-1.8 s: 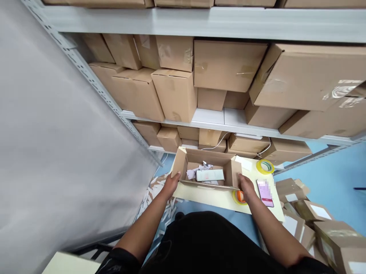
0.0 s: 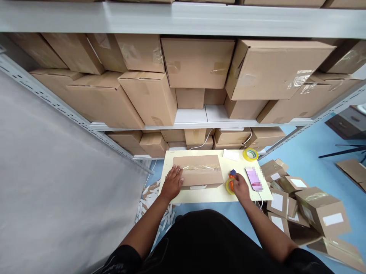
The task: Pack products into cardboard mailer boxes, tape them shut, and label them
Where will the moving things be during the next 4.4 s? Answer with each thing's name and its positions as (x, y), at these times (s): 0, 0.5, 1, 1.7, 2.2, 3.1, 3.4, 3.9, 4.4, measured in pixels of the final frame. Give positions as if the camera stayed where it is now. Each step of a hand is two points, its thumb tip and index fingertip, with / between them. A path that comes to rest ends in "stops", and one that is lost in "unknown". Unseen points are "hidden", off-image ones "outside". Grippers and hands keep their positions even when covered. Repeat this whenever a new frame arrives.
blue and orange tape dispenser: (232, 182) (234, 181) (212, 160) (193, 164) (192, 168) (197, 168) (196, 166) (204, 165) (247, 164)
left hand: (182, 178)/(183, 169) (183, 179)/(186, 171) (186, 172)/(190, 170) (183, 165)/(187, 167) (168, 168)/(172, 170) (176, 175)/(174, 173) (178, 167)/(180, 159) (182, 170)/(182, 160) (181, 170)/(181, 160)
right hand: (233, 178)/(234, 173) (237, 182)/(238, 184) (216, 161)/(216, 150) (203, 167)/(198, 155) (203, 171)/(196, 159) (208, 171)/(201, 160) (207, 170)/(200, 159) (215, 168)/(207, 157) (255, 168)/(248, 157)

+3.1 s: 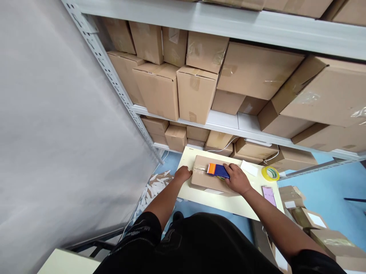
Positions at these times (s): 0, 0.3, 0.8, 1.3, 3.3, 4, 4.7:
blue and orange tape dispenser: (218, 170) (217, 169) (226, 169) (270, 182) (248, 193) stops
left hand: (191, 171)/(189, 169) (197, 165)/(199, 157) (200, 168)/(202, 159) (199, 168)/(200, 158) (196, 160)/(198, 163) (197, 167)/(196, 161) (185, 168)/(187, 170)
right hand: (226, 176)/(222, 164) (225, 176)/(221, 163) (235, 176)/(228, 162) (276, 188)/(271, 174) unknown

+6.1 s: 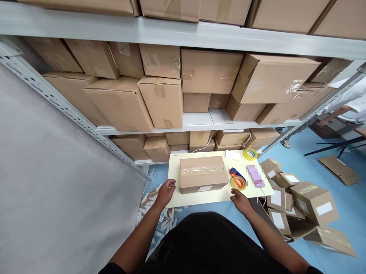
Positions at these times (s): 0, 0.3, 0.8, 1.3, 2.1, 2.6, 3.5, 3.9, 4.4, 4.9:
white shipping label with yellow mark: (233, 155) (233, 155) (233, 155) (233, 155) (229, 156) (231, 153) (228, 154) (228, 153) (227, 154) (223, 151)
left hand: (175, 186)/(176, 182) (176, 181)/(177, 179) (175, 176)/(174, 174) (178, 172)/(175, 170) (213, 152)/(215, 150) (226, 156)/(227, 157) (222, 159)/(223, 160) (225, 159)/(223, 158) (222, 157)/(222, 157) (220, 155)/(220, 156)
right hand: (232, 197)/(230, 190) (233, 193)/(231, 190) (250, 170)/(249, 169) (238, 161)/(238, 159) (236, 155)/(237, 154) (233, 155)/(232, 151) (239, 162)/(237, 162) (238, 161)/(235, 162) (236, 160)/(234, 161) (228, 160)/(226, 157)

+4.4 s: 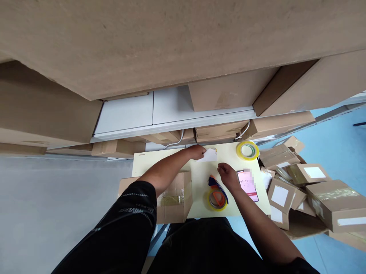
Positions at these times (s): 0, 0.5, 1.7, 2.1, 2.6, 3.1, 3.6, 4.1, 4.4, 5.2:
white shipping label with yellow mark: (209, 155) (202, 152) (188, 158) (185, 161) (170, 161) (140, 199) outside outside outside outside
left hand: (202, 158)/(203, 158) (198, 158)/(199, 157) (184, 157)/(182, 159) (177, 163)/(175, 163) (163, 159)/(164, 163) (137, 208)/(145, 203) (55, 267)/(84, 248) outside outside outside
right hand: (219, 168)/(218, 166) (210, 165)/(208, 159) (203, 163)/(198, 151) (203, 162)/(198, 150) (200, 161)/(199, 151) (144, 190)/(153, 179) (97, 255)/(117, 227) outside/(99, 261) outside/(101, 265) outside/(97, 252)

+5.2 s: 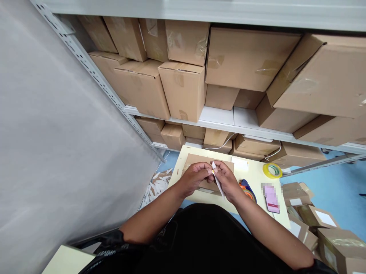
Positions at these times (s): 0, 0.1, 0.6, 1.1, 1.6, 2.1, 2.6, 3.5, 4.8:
white shipping label with yellow mark: (218, 179) (218, 179) (219, 172) (219, 175) (218, 176) (218, 177) (219, 180) (220, 184) (205, 185)
left hand: (213, 170)/(211, 175) (213, 169)/(211, 175) (212, 170)/(211, 175) (210, 174)/(210, 177) (209, 177)/(208, 180) (211, 180)/(209, 183) (210, 182)/(208, 185) (212, 188)/(209, 190) (204, 188)/(203, 191)
right hand: (214, 168)/(211, 166) (213, 168)/(211, 165) (214, 169)/(217, 160) (214, 170)/(217, 161) (212, 173)/(216, 162) (212, 175)/(215, 164) (211, 178)/(215, 166) (213, 182)/(217, 170) (212, 183)/(210, 187)

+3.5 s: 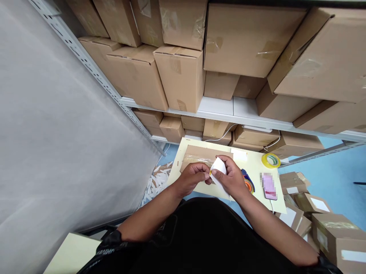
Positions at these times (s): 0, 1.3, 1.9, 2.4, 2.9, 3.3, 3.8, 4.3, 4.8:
white shipping label with yellow mark: (219, 171) (205, 174) (201, 166) (198, 172) (194, 171) (202, 162) (213, 157) (210, 158) (210, 162)
white label backing paper: hidden (201, 173) (158, 183) (149, 182) hidden hidden hidden hidden hidden
left hand: (211, 175)/(209, 177) (204, 177)/(202, 179) (152, 187)/(151, 190) (147, 176)/(146, 178) (167, 169)/(168, 170) (197, 168)/(194, 171) (209, 161)/(208, 168) (203, 159)/(202, 167) (196, 160)/(195, 167)
right hand: (212, 170)/(216, 158) (211, 171)/(209, 176) (213, 160)/(213, 161) (206, 166)/(207, 167) (201, 166)/(202, 168) (205, 162)/(204, 166) (213, 167)/(209, 167) (222, 163)/(221, 163) (223, 165)/(223, 170)

